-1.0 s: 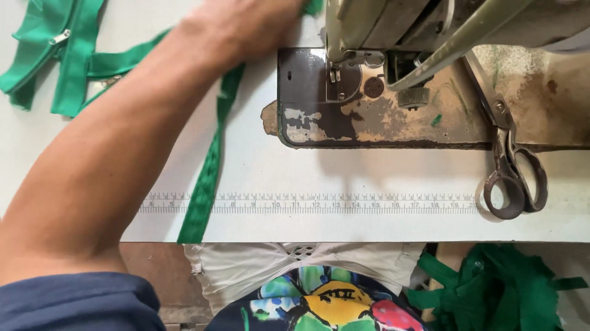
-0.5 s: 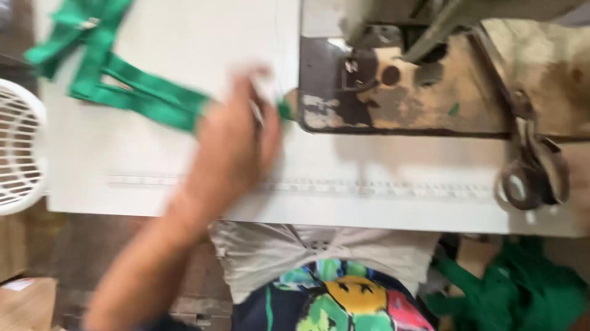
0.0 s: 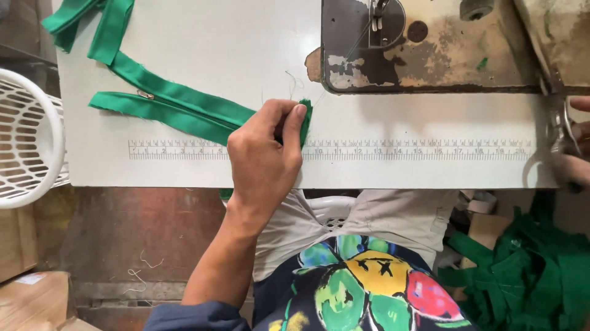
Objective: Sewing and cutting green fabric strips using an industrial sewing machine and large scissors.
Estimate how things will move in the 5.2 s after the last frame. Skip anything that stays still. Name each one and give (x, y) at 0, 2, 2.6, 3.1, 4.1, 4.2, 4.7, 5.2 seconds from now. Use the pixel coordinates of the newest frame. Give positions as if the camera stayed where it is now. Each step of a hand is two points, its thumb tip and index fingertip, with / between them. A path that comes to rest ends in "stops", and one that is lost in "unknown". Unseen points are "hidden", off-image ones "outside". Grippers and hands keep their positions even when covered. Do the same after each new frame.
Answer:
large metal scissors: (551, 97) (564, 147) outside stops
green zipper with fabric tab: (203, 115) (209, 121) (240, 133) (273, 141) (261, 144) (264, 141) (268, 148) (265, 150)
long green fabric strip: (226, 195) (312, 179) (423, 194) (523, 120) (436, 159) (408, 161) (368, 175) (363, 178)
left hand: (298, 109)/(299, 116) (308, 136)/(315, 134) (319, 137)/(345, 140) (353, 150)/(398, 149) (385, 202)/(370, 152) (391, 206)/(371, 151) (366, 138)/(366, 144) (383, 152)/(353, 139)
right hand: (551, 154)/(568, 100) (560, 154)/(558, 145) (417, 214)/(404, 214) (509, 112)/(522, 112) (453, 91)/(416, 104) (483, 78)/(410, 85) (445, 95)/(441, 65) (403, 144)/(396, 129)

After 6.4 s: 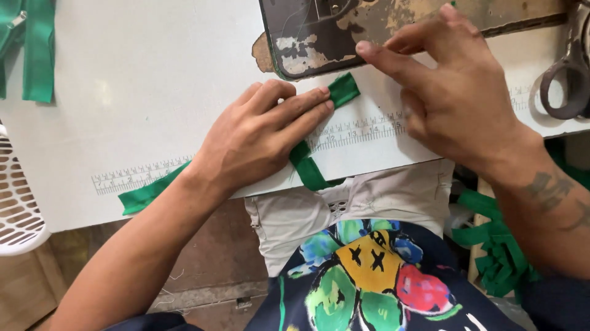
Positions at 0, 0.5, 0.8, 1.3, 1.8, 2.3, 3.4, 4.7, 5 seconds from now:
large metal scissors: (573, 60) (573, 60) (550, 78) (454, 208) (419, 223) (401, 218) (414, 207) (537, 34) (533, 39)
green zipper with fabric tab: (226, 152) (237, 170) (236, 167) (234, 175) (233, 169) (228, 154) (235, 148) (298, 143) (301, 150)
long green fabric strip: (309, 172) (309, 171) (306, 166) (307, 174) (306, 174) (306, 174) (310, 174) (379, 214) (379, 214)
left hand: (308, 119)/(326, 103) (319, 116)/(319, 109) (315, 107)/(313, 102) (313, 110)/(310, 107) (313, 108)/(309, 107) (309, 104)/(310, 102) (309, 105)/(312, 102) (314, 150)/(323, 127) (329, 147)/(325, 134)
right hand: (406, 91)/(358, 54) (444, 81)/(424, 47) (530, 93)/(528, 60) (516, 254)/(488, 250) (463, 286)/(440, 227) (408, 297)/(421, 224) (418, 289)/(434, 214) (522, 251)/(530, 218) (522, 73)/(546, 27)

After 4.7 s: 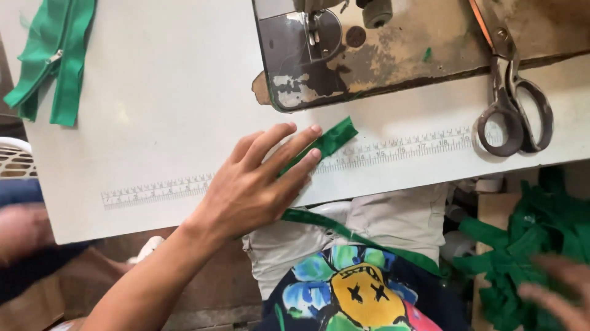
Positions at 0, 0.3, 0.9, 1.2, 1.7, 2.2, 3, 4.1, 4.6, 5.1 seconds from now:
large metal scissors: (504, 74) (502, 78) (420, 224) (424, 238) (407, 225) (415, 223) (488, 19) (500, 17) stops
green zipper with fabric tab: (295, 164) (297, 171) (289, 172) (295, 168) (293, 168) (292, 170) (327, 150) (340, 163) (345, 165) (347, 168)
left hand: (310, 171)/(317, 150) (323, 168)/(319, 156) (315, 161)/(319, 155) (315, 161)/(321, 153) (310, 161)/(319, 153) (308, 160)/(319, 153) (330, 154)/(335, 117) (335, 141)/(318, 99) (338, 152)/(320, 104) (339, 162)/(323, 110)
right hand: (520, 276)/(527, 243) (504, 104)/(522, 64) (479, 302)/(455, 237) (460, 322)/(453, 247) (431, 316)/(430, 230) (446, 308)/(435, 233) (506, 82)/(475, 27) (343, 112)/(318, 81) (330, 60)/(338, 56) (334, 69)/(332, 62)

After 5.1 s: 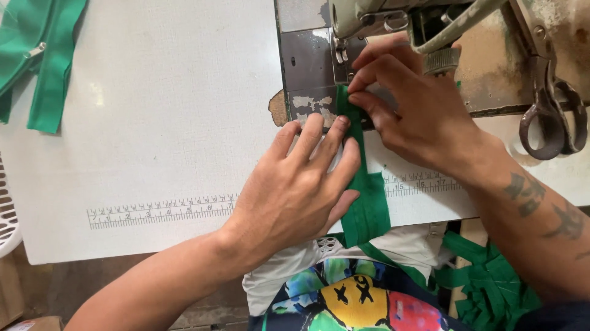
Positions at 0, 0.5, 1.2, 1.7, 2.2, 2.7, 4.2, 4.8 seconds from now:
green zipper with fabric tab: (366, 202) (360, 201) (355, 202) (356, 198) (354, 201) (355, 200) (268, 152) (247, 125)
left hand: (357, 193)/(347, 141) (356, 181)/(339, 132) (362, 171)/(334, 120) (345, 120)/(339, 111) (353, 130)/(339, 111) (355, 114)/(342, 103) (304, 134)/(371, 98) (293, 128)/(325, 117)
right hand: (359, 97)/(358, 90) (358, 133)/(356, 102) (366, 140)/(383, 82) (364, 133)/(387, 89) (359, 134)/(362, 115) (363, 116)/(369, 107) (385, 133)/(361, 120) (375, 127)/(352, 113)

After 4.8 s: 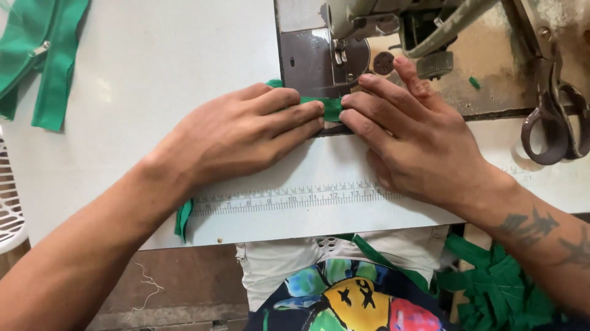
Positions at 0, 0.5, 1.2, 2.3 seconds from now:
green zipper with fabric tab: (240, 124) (220, 112) (212, 121) (208, 100)
left hand: (287, 128)/(318, 117) (308, 129)/(341, 107) (313, 129)/(335, 107) (311, 103)/(336, 69)
right hand: (368, 128)/(346, 114) (379, 140)/(348, 120) (351, 110)/(345, 92) (378, 103)/(349, 73)

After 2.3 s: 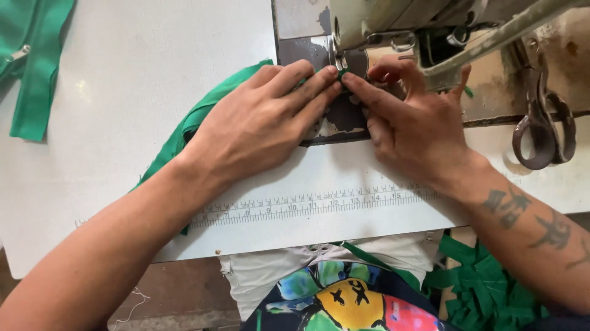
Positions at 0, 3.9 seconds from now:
green zipper with fabric tab: (205, 110) (180, 100)
left hand: (312, 113)/(337, 79) (333, 28)/(339, 14)

